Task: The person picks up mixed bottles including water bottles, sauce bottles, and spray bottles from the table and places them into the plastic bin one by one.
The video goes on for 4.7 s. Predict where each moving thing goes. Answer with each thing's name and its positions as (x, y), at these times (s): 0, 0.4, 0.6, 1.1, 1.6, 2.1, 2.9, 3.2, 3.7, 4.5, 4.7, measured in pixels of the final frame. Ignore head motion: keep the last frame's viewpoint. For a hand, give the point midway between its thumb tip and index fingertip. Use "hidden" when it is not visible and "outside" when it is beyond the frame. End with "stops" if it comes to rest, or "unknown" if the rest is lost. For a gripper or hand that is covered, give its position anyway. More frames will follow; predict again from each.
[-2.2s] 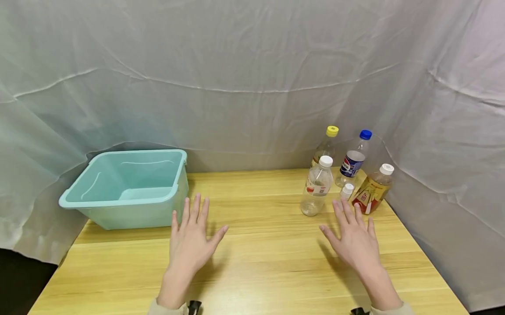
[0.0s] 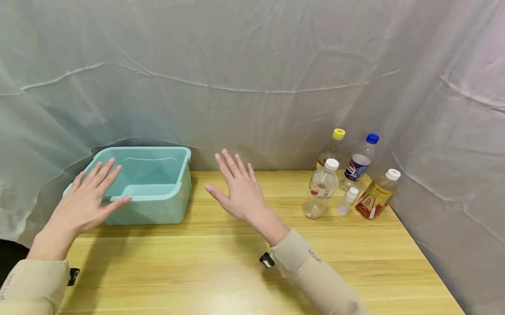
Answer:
teal plastic bin: (133, 186) (133, 186) (133, 186) (133, 185) (133, 185) (147, 186) (180, 187) (197, 188) (219, 193) (244, 201) (246, 202)
left hand: (125, 183) (105, 178) (100, 178) (93, 177) (93, 179) (108, 181) (143, 182) (161, 183) (184, 190) unknown
right hand: (213, 170) (188, 179) (183, 181) (173, 176) unknown

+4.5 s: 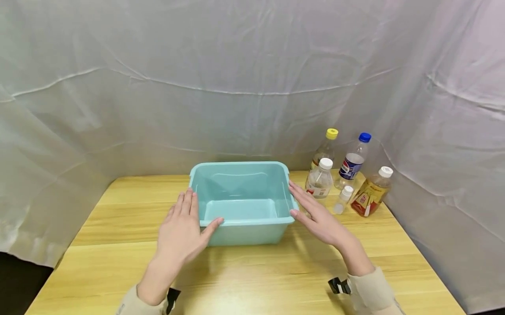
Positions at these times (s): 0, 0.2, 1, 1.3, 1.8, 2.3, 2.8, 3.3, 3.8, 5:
right hand: (291, 198) (293, 200) (316, 192) (341, 185) (352, 189) (353, 188) (348, 192) (349, 191) (350, 192) (357, 193)

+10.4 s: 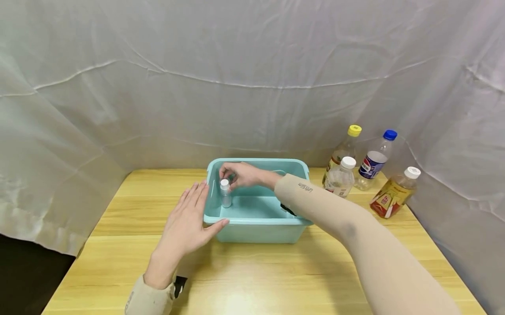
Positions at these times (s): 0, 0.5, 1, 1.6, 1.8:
right hand: (226, 185) (226, 184) (225, 180) (231, 166) (235, 162)

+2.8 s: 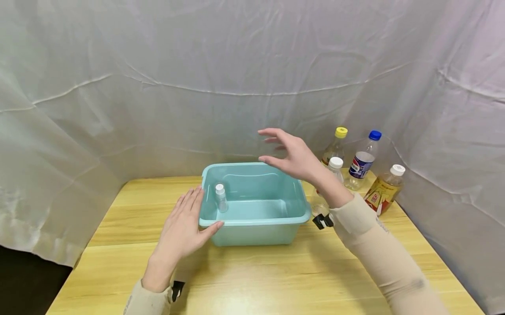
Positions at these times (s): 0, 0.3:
right hand: (261, 147) (282, 143)

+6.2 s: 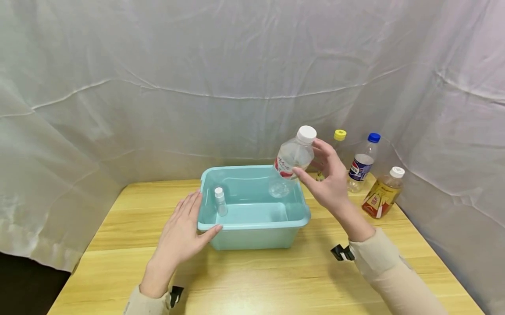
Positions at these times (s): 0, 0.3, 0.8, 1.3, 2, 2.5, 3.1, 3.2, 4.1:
clear water bottle with red and white label: (290, 163) (279, 164) (262, 172) (251, 181) (241, 188) (238, 189) stops
right hand: (305, 157) (290, 157) (269, 163) (254, 170) (244, 175) (241, 177) (242, 175) stops

